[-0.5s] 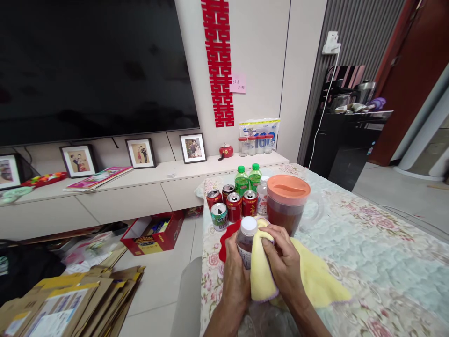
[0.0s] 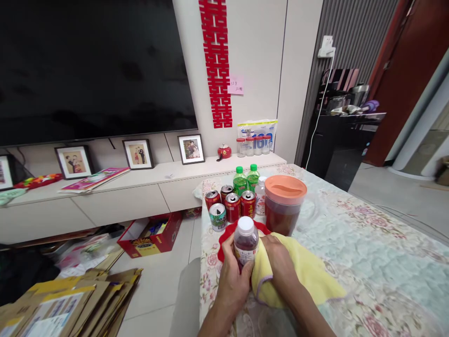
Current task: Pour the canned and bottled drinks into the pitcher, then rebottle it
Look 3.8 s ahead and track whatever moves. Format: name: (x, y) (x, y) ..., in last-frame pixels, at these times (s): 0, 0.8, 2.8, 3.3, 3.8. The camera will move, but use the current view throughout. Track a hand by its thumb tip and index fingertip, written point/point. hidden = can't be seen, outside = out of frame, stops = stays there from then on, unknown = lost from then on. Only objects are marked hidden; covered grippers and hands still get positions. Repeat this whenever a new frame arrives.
left hand: (251, 260)/(237, 236) (254, 256)/(237, 231) (263, 252)/(237, 226) (265, 259)/(238, 231) (258, 258)/(232, 233)
right hand: (260, 246)/(252, 245) (262, 239)/(255, 224) unknown

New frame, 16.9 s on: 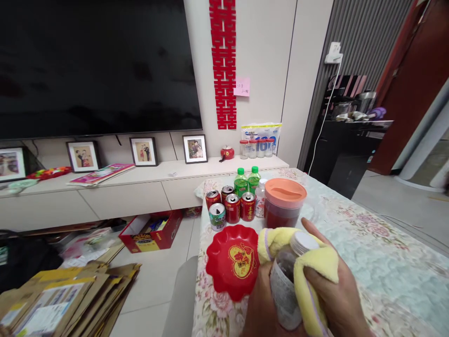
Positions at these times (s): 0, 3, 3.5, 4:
clear tea bottle with white cap: (290, 281) (287, 279) (293, 278) (297, 292)
yellow cloth: (309, 271) (313, 280) (312, 282) (334, 289)
left hand: (312, 303)/(283, 261) (287, 292)/(280, 268) (298, 298)/(286, 265) (298, 328)/(292, 278)
right hand: (296, 261)/(300, 225) (300, 259)/(293, 262) (302, 266)/(304, 252) (319, 254)/(304, 246)

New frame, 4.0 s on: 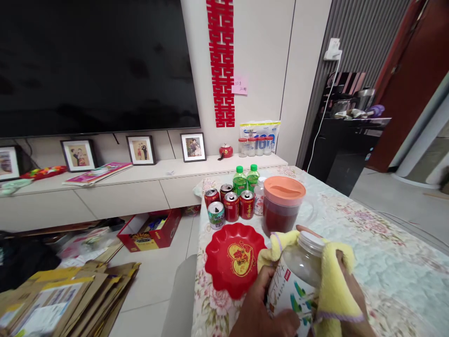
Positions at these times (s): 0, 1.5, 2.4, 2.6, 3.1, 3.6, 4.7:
clear tea bottle with white cap: (296, 288) (290, 292) (293, 296) (294, 296) (295, 297) (294, 297) (259, 265)
yellow cloth: (333, 286) (318, 309) (318, 309) (318, 309) (318, 309) (318, 309) (297, 272)
left hand: (296, 325)/(291, 275) (285, 313)/(289, 273) (293, 324)/(292, 283) (292, 323)/(291, 284) (292, 324)/(288, 286) (291, 327)/(293, 285) (263, 281)/(253, 248)
right hand: (318, 251)/(303, 243) (328, 246)/(312, 222) (314, 248)/(301, 226) (309, 250)/(303, 226) (310, 249)/(302, 225) (315, 247)/(292, 238) (294, 251)/(286, 243)

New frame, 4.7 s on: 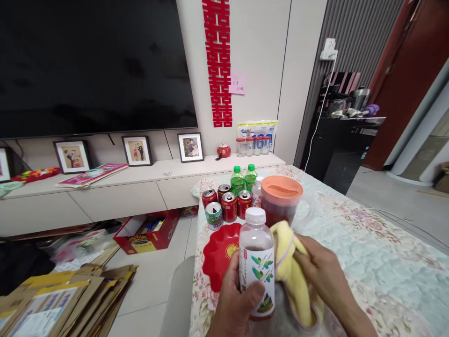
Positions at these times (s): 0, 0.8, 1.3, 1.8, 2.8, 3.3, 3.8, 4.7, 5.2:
clear tea bottle with white cap: (257, 265) (293, 293) (271, 273) (266, 267) (274, 277) (266, 267) (259, 258) (270, 272) hidden
yellow cloth: (295, 271) (321, 278) (297, 283) (289, 277) (302, 320) (284, 277) (282, 283) (298, 282) (267, 276)
left hand: (260, 281)/(250, 248) (303, 333)/(289, 275) (286, 287)/(270, 259) (280, 281)/(263, 255) (284, 302)/(268, 263) unknown
right hand: (291, 250)/(284, 242) (315, 249)/(300, 254) (290, 245)/(284, 225) (290, 260)/(281, 240) (274, 247)/(268, 251) (285, 262)/(275, 245) (278, 251)/(272, 262) (287, 250)/(275, 247) (269, 271)/(260, 260)

